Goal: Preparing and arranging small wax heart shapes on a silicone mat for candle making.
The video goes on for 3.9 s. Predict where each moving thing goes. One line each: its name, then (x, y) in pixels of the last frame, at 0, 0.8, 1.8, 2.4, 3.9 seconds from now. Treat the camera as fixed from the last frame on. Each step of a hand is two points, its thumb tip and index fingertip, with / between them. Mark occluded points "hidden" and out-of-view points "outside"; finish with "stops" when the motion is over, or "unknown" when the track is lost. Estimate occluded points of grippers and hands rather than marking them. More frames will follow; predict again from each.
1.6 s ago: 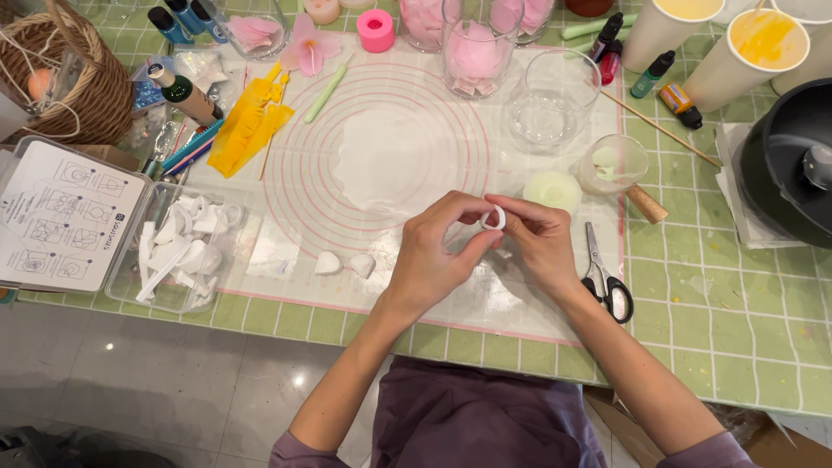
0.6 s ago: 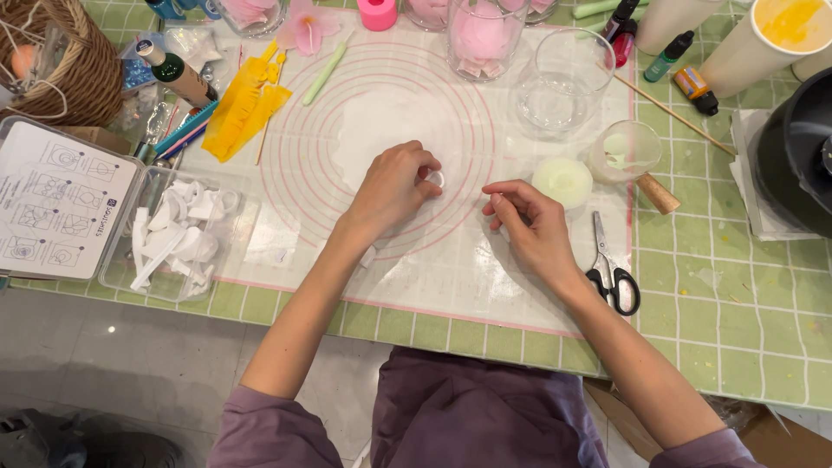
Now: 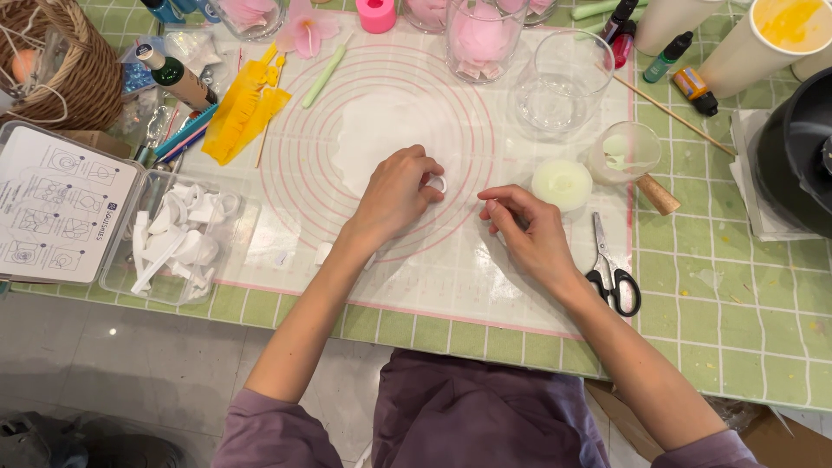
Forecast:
left hand: (437, 195)/(437, 178) (439, 189)/(442, 176) (429, 187)/(431, 183) (425, 191)/(433, 181) (438, 184)/(440, 135)
right hand: (491, 206)/(481, 199) (468, 224)/(457, 193) (467, 209)/(444, 190) (478, 212)/(446, 193) (429, 237)/(483, 156)

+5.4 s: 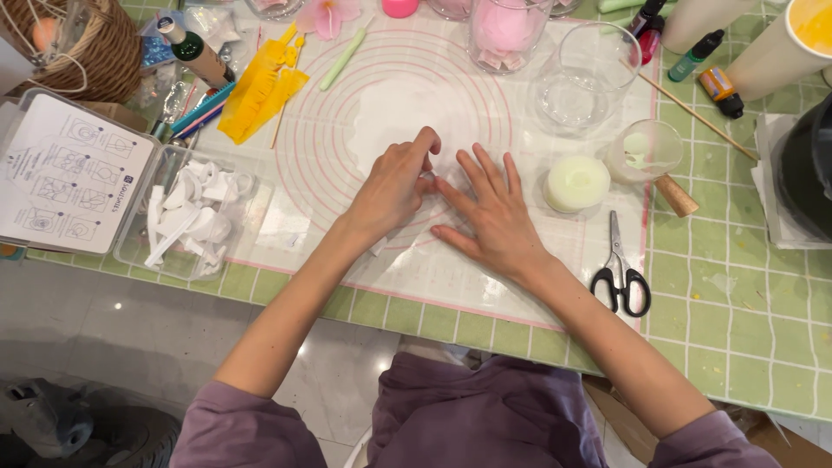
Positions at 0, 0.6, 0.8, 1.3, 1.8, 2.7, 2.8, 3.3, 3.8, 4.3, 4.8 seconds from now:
small white plastic petal-shaped cutter: (426, 175) (429, 185) (430, 188) (431, 176) hidden hidden hidden (416, 143) (409, 173) stops
left hand: (429, 186)/(431, 152) (415, 200)/(431, 163) (407, 209)/(423, 178) (417, 210)/(423, 175) (431, 191)/(440, 162) (429, 196)/(441, 145) (431, 196)/(441, 144) (423, 161)/(417, 102) (410, 182)/(405, 141) (405, 183)/(406, 146) (368, 184)/(383, 168)
right hand: (436, 232)/(441, 177) (429, 226)/(437, 177) (431, 221)/(435, 175) (445, 219)/(435, 176) (472, 212)/(473, 181) (441, 237)/(437, 215) (441, 237)/(438, 215) (442, 238)/(436, 215) (442, 238)/(437, 215) (439, 237)/(434, 212) (437, 204)/(417, 173)

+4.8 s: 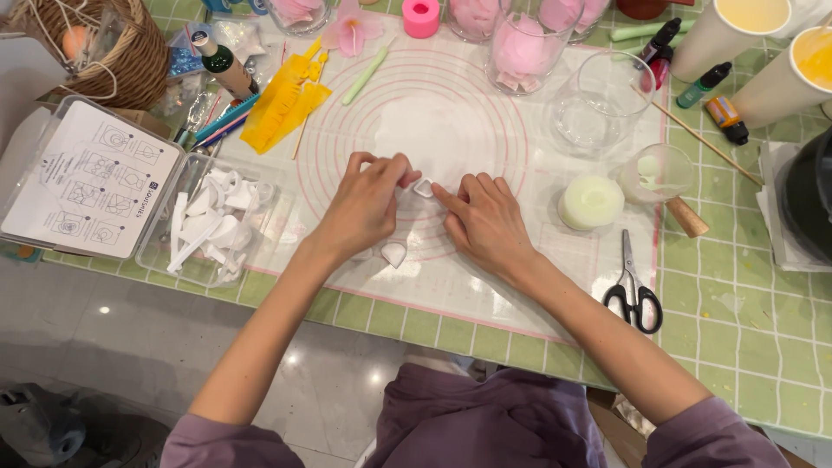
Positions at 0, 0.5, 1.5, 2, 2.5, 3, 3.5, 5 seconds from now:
small white plastic petal-shaped cutter: (422, 189) (425, 189) (424, 194) (430, 190) (427, 183) (459, 167) (479, 168) hidden
left hand: (386, 195)/(402, 180) (386, 211)/(410, 187) (421, 207)/(424, 177) (420, 194)/(431, 158) (424, 191)/(429, 148) (459, 177)/(465, 133) (478, 176)/(486, 137) (470, 173)/(497, 120)
right hand: (451, 217)/(433, 187) (446, 212)/(429, 189) (443, 255)/(431, 233) (436, 254)/(427, 230) (437, 255)/(427, 231) (437, 253)/(428, 229) (437, 251)/(428, 227) (480, 207)/(489, 173)

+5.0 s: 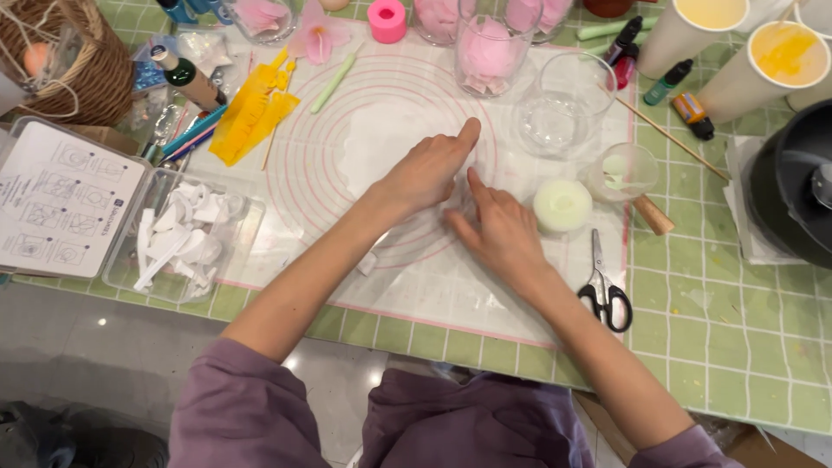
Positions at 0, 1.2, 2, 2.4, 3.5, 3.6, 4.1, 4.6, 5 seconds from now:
small white plastic petal-shaped cutter: hidden (432, 174) hidden hidden (433, 133) (441, 141) (454, 151) (458, 151) hidden
left hand: (446, 179)/(470, 126) (433, 183)/(438, 139) (423, 180)/(439, 142) (422, 185)/(443, 145) (436, 149)/(435, 81) (441, 153)/(445, 93) (455, 162)/(459, 116) (459, 157)/(466, 118) (452, 159)/(467, 122)
right hand: (456, 214)/(464, 179) (427, 236)/(485, 175) (427, 236)/(484, 175) (427, 236)/(485, 175) (427, 237)/(484, 176) (427, 237)/(484, 175) (427, 235)/(484, 174) (428, 235)/(484, 175) (425, 234)/(481, 155)

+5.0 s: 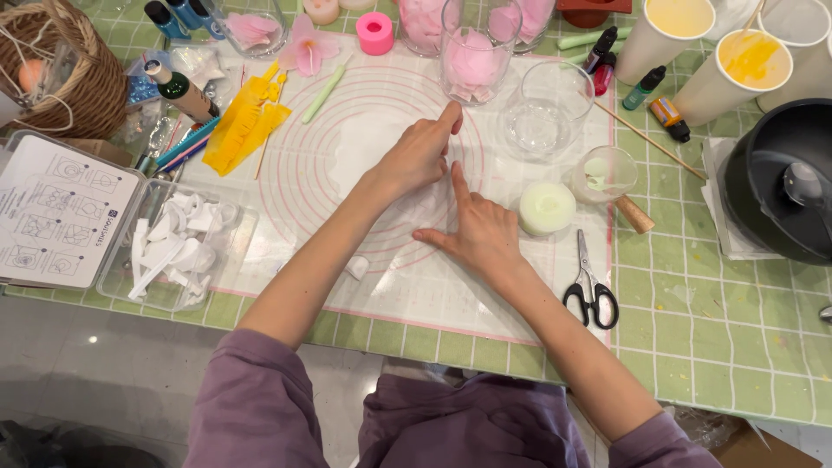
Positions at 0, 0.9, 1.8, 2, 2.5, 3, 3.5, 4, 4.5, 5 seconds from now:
small white plastic petal-shaped cutter: hidden hidden hidden hidden hidden hidden (422, 154) (428, 162) (422, 168) (427, 176)
left hand: (439, 163)/(452, 127) (431, 181)/(453, 132) (441, 158)/(465, 119) (443, 160)/(470, 126) (453, 168)/(469, 105) (456, 163)/(463, 99) (426, 167)/(433, 116) (426, 170)/(437, 124) (400, 185)/(426, 148) (398, 191)/(426, 159)
right hand: (415, 237)/(466, 159) (431, 206)/(453, 159) (466, 178)/(462, 164) (472, 182)/(468, 166) (466, 185)/(463, 172) (441, 206)/(464, 179) (428, 221)/(468, 175) (429, 222)/(469, 174) (429, 208)/(435, 167) (431, 192)/(433, 178)

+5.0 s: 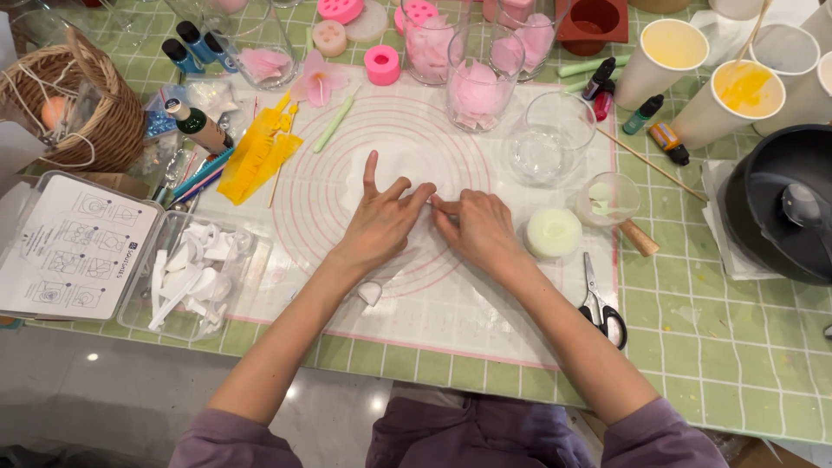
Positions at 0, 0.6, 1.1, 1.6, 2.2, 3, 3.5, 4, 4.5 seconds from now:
small white plastic petal-shaped cutter: (430, 200) (427, 198) hidden hidden (401, 192) (406, 203) (412, 205) (410, 200) (402, 197)
left hand: (403, 215)/(429, 184) (406, 204)/(422, 189) (423, 197)/(435, 168) (421, 193)/(439, 158) (408, 202)/(405, 162) (394, 207)/(396, 184) (385, 231)/(401, 200) (397, 209)/(405, 195) (402, 202)/(419, 178)
right hand: (435, 216)/(437, 202) (435, 218)/(436, 203) (430, 269)/(474, 202) (430, 273)/(477, 205) (431, 272)/(478, 204) (436, 246)/(454, 194) (436, 225)/(418, 206) (443, 217)/(423, 208) (416, 285)/(406, 262)

